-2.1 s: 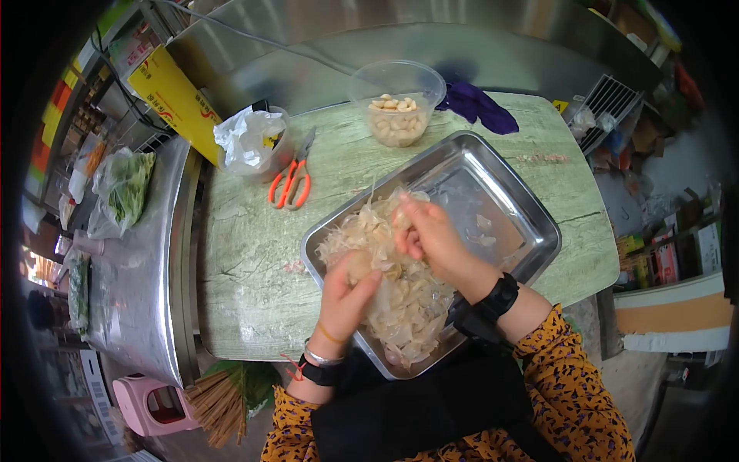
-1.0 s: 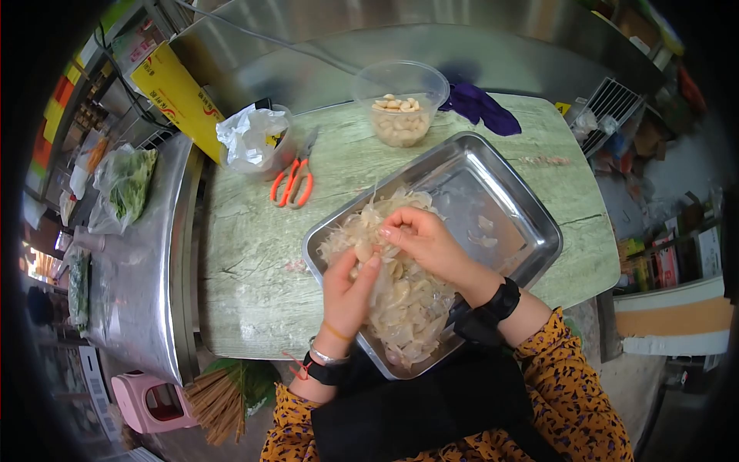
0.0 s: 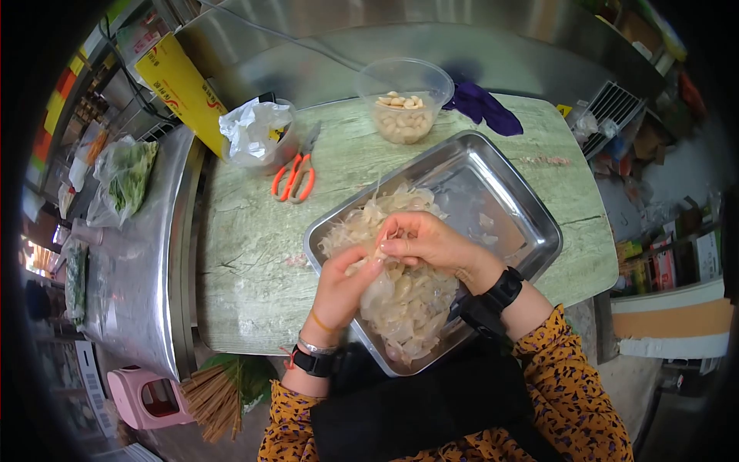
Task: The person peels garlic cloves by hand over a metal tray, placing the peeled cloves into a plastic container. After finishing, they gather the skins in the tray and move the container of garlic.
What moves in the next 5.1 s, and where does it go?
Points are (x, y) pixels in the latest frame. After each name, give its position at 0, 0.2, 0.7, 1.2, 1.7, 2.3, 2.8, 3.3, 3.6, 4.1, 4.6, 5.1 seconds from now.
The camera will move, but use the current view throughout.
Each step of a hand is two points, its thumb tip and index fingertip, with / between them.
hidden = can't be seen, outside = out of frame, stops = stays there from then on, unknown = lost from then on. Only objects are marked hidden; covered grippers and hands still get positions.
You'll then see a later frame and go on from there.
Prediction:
garlic clove: (379, 253) (383, 229) (427, 223) (426, 222) (388, 250) (373, 238) (370, 240) (376, 246) (381, 225) (375, 236) (374, 242) hidden
small handful of garlic cloves: (423, 234) (427, 233) (436, 232) (434, 231) (404, 257) (402, 231) (397, 238) (402, 240) (403, 236) (405, 228) hidden hidden
left hand: (382, 264)/(386, 256) (363, 246)/(365, 231) (366, 234)/(372, 226) (362, 251)/(359, 239) (393, 266)/(385, 246) (370, 250)/(373, 244) (368, 250)/(369, 244) (365, 253)/(363, 246) (367, 253)/(366, 245) (364, 251)/(365, 244) (371, 252)/(365, 247) (358, 252)/(361, 251)
right hand: (385, 249)/(382, 249) (387, 224)/(386, 222) (430, 174)/(396, 189) (438, 173)/(400, 186) (392, 203)/(354, 221) (377, 238)/(373, 231) (374, 246)/(367, 236) (380, 249)/(374, 235) (390, 220)/(383, 213) (384, 238)/(380, 231) (383, 247)/(384, 238) (424, 186)/(414, 190)

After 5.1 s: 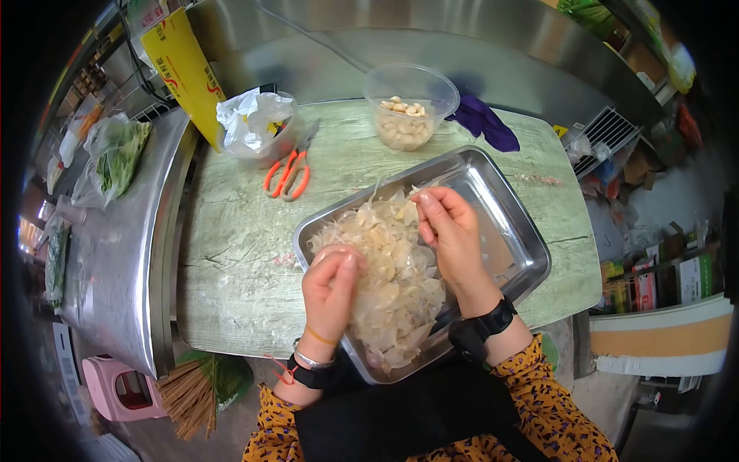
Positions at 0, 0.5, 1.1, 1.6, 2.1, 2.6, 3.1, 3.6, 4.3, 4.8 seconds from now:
small handful of garlic cloves: hidden hidden hidden hidden (406, 226) (398, 238) (401, 245) (403, 241) (407, 241) (398, 249)
left hand: (352, 259)/(354, 257) (340, 253)/(343, 242) (317, 251)/(322, 241) (315, 251)/(321, 243) (335, 250)/(335, 240) (344, 253)/(337, 236) (360, 263)/(349, 255) (366, 266)/(360, 255) (357, 256)/(362, 236) (362, 262)/(359, 255)
right hand: (425, 197)/(414, 201) (489, 358)/(457, 348) (579, 446)/(546, 417) (357, 262)/(361, 252) (374, 235)/(376, 233) (369, 247)/(368, 240) (372, 264)/(368, 252) (371, 255)/(372, 253) (377, 251)/(372, 244) (374, 261)/(381, 258)

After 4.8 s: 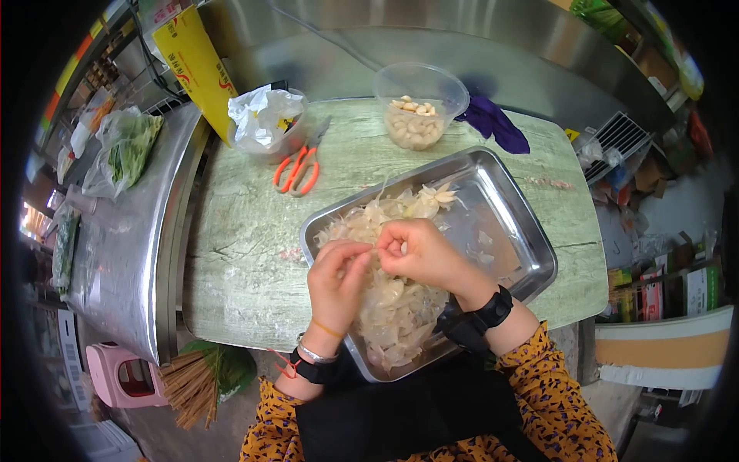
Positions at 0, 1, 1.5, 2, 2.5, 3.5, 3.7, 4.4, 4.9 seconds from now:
left hand: (368, 259)/(365, 252) (340, 245)/(347, 245) (353, 251)/(356, 246) (359, 253)/(358, 242) (366, 259)/(364, 249) (357, 258)/(357, 250) (361, 259)/(362, 252) (359, 260)/(357, 255) (351, 275)/(351, 269)
right hand: (380, 258)/(387, 256) (390, 237)/(391, 241) (369, 257)/(376, 252) (373, 249)/(372, 259) (383, 244)/(382, 245) (378, 245)/(377, 247) (382, 247)/(381, 252) (372, 258)/(376, 260) (388, 231)/(398, 235)

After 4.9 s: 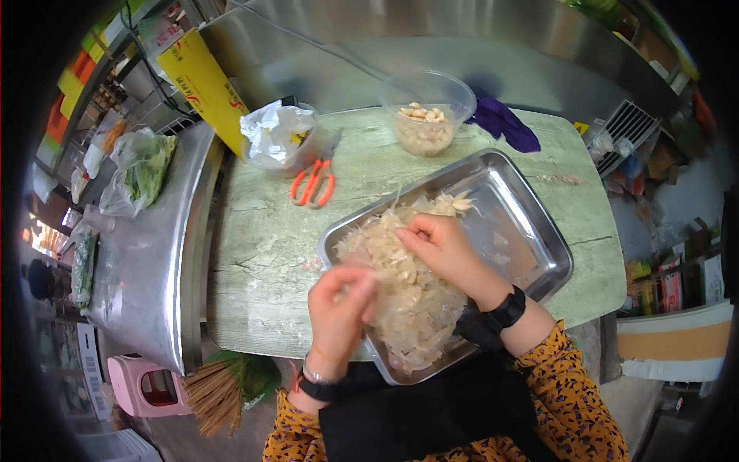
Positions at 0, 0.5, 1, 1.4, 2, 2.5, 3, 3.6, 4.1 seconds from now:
garlic clove: (372, 267) (360, 276) (342, 289) hidden hidden hidden hidden hidden hidden
small handful of garlic cloves: hidden hidden hidden hidden (435, 242) (423, 249) (420, 244) (406, 251) hidden
left hand: (369, 283)/(368, 277) outside (328, 298)/(334, 288) outside (380, 261)/(381, 247) (422, 269)/(416, 246) (381, 255)/(377, 239) (388, 262)/(383, 250) (398, 272)/(399, 252)
right hand: (403, 239)/(413, 242) (402, 235)/(414, 240) (404, 237)/(414, 238) (402, 237)/(415, 239) (432, 194)/(404, 226) (424, 202)/(388, 222) (419, 208)/(394, 229) (423, 199)/(379, 219) (415, 212)/(369, 233)

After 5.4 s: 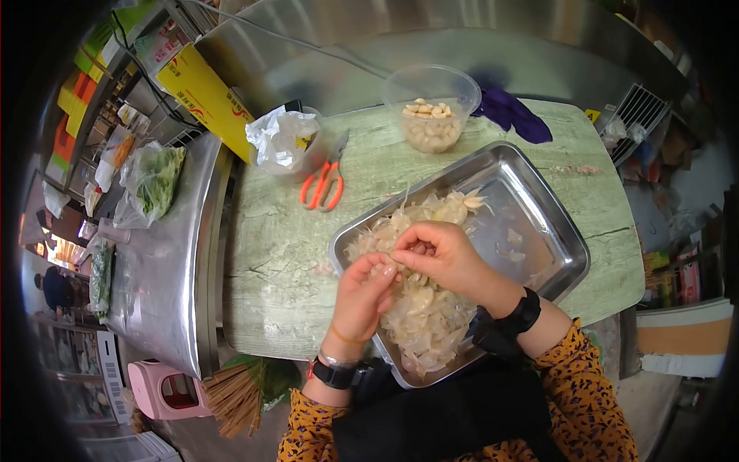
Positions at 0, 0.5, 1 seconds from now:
left hand: (386, 264)/(390, 260) (368, 253)/(374, 252) (361, 248)/(379, 239)
right hand: (400, 256)/(401, 253) (422, 215)/(424, 203) (408, 247)/(408, 234)

